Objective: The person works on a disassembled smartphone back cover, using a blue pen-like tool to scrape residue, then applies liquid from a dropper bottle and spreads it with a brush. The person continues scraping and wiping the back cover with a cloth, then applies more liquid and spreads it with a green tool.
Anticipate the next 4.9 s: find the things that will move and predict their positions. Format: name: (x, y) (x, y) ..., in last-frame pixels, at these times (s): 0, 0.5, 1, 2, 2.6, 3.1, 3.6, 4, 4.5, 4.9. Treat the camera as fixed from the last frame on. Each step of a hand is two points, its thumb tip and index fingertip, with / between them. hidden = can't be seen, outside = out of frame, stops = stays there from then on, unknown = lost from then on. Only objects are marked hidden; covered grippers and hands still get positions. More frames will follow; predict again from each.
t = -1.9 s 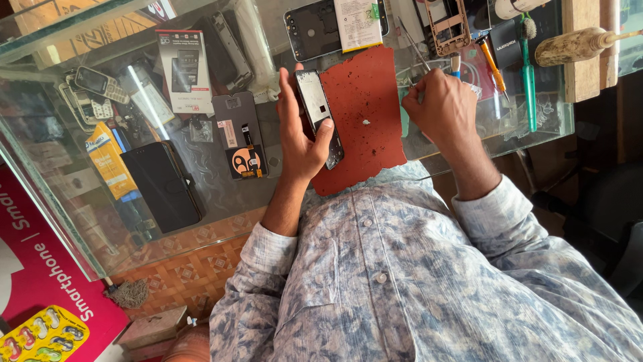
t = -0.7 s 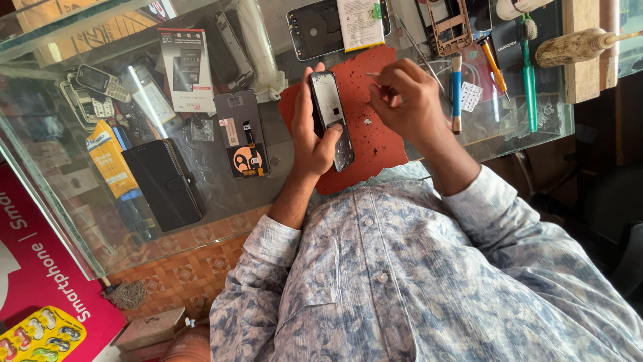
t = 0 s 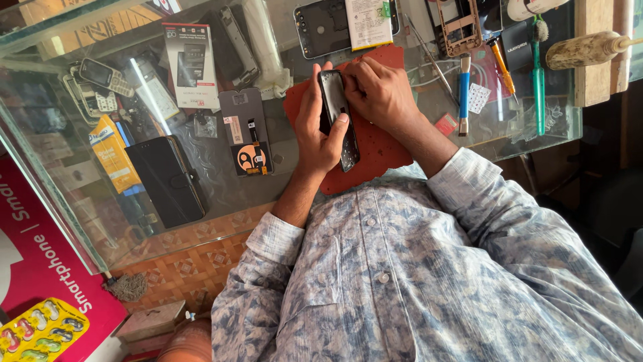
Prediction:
small thin metal scraper blade: hidden hidden hidden hidden hidden (358, 146) (365, 163) (357, 126) (347, 74) (348, 74)
right hand: (346, 79)/(350, 75) (346, 77)/(350, 73) (346, 79)/(350, 76) (348, 84)/(352, 78) (358, 124)/(361, 118) (367, 156)/(367, 150) (372, 171)/(371, 162) (364, 150)/(366, 142) (353, 76)/(357, 74) (351, 78)/(356, 75)

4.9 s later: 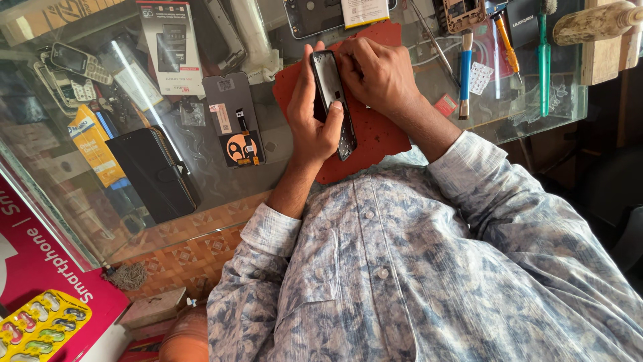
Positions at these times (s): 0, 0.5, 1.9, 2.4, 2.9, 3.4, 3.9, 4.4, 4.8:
small thin metal scraper blade: (339, 53) hidden hidden hidden hidden (357, 146) hidden hidden hidden
right hand: (343, 58)/(347, 54) (343, 59)/(346, 55) (347, 87)/(351, 80) (356, 119)/(359, 114) (362, 138)/(361, 131) (366, 152)/(364, 143) (361, 139)/(359, 130) (349, 103)/(353, 94) (343, 75)/(347, 68)

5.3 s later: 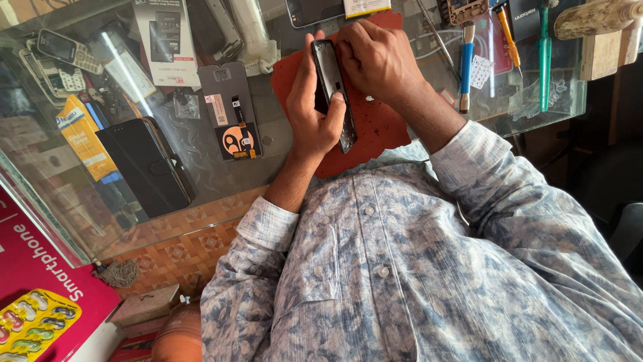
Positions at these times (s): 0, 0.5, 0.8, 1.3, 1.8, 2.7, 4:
right hand: (338, 43)/(343, 39) (341, 45)/(345, 43) (340, 45)/(344, 39) (343, 57)/(348, 50) (350, 88)/(358, 82) (372, 150)/(369, 144) (345, 49)/(347, 46)

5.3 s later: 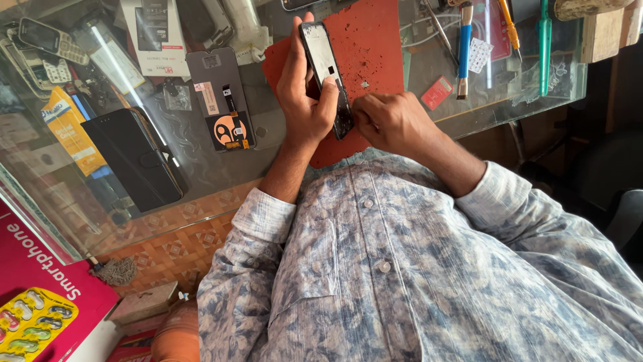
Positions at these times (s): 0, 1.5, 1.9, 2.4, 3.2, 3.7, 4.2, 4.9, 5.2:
disassembled smartphone frame: (325, 78) (329, 77) (330, 77) (329, 77) (327, 81) (313, 58) (328, 88) (343, 101) (334, 104)
small thin metal scraper blade: hidden hidden hidden hidden (389, 90) (395, 81) (372, 73) hidden hidden
left hand: (323, 79)/(292, 20) (327, 78)/(298, 17) (328, 79)/(299, 18) (326, 76)/(297, 20) (331, 76)/(289, 21) (308, 72)/(277, 56) (341, 103)/(286, 62) (351, 113)/(323, 65) (351, 105)/(316, 70)
right hand: (360, 117)/(359, 111) (337, 31)/(342, 29) (337, 39)/(340, 33) (355, 97)/(357, 93) (395, 97)/(398, 92) (399, 86)/(401, 81) (376, 80)/(378, 74) (375, 88)/(376, 77) (372, 92)/(373, 82)

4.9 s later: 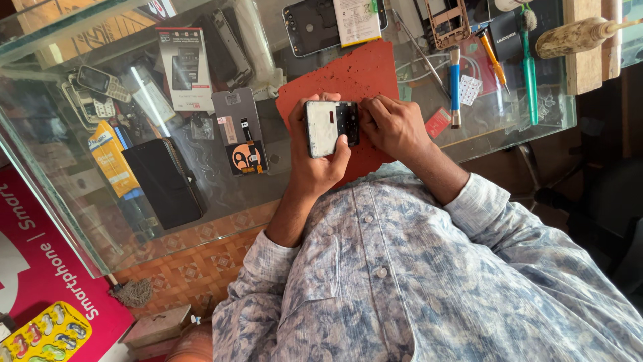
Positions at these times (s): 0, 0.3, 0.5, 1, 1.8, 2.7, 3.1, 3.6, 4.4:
small thin metal scraper blade: hidden hidden hidden (364, 114) hidden hidden (361, 101) hidden hidden
left hand: (341, 138)/(313, 99) (341, 132)/(308, 102) (340, 131)/(310, 102) (344, 131)/(312, 105) (346, 130)/(325, 111) (345, 127)/(326, 103) (341, 125)/(311, 97) (342, 128)/(326, 99) (342, 125)/(313, 96)
right hand: (364, 117)/(364, 108) (362, 120)/(362, 112) (363, 124)/(363, 115) (369, 118)/(371, 115) (364, 124)/(368, 117) (361, 112)/(365, 106) (361, 103)/(363, 98) (359, 103)/(361, 98) (357, 107)/(361, 99)

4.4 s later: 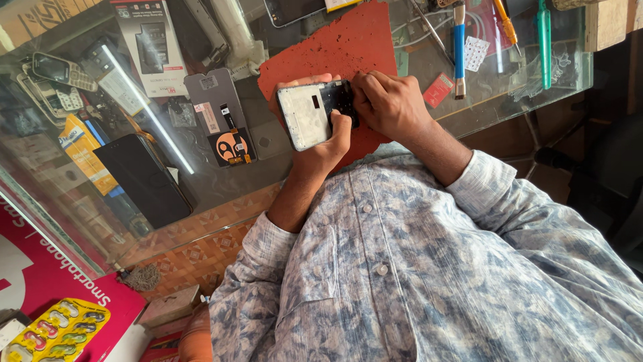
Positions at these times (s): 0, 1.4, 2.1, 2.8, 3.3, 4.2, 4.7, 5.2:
disassembled smartphone frame: (318, 114) (314, 111) (311, 101) (313, 110) (310, 115) (319, 118) stops
left hand: (335, 113)/(299, 84) (331, 111)/(306, 78) (331, 105)/(315, 73) (335, 110)/(319, 78) (330, 114)/(327, 86) (335, 115)/(302, 86) (334, 115)/(312, 90) (334, 117)/(313, 93)
right hand: (351, 90)/(354, 81) (357, 91)/(360, 86) (357, 90)/(358, 81) (361, 97)/(362, 90) (363, 98)/(364, 93) (358, 96)/(361, 91) (362, 99)/(365, 94) (362, 99)/(364, 95)

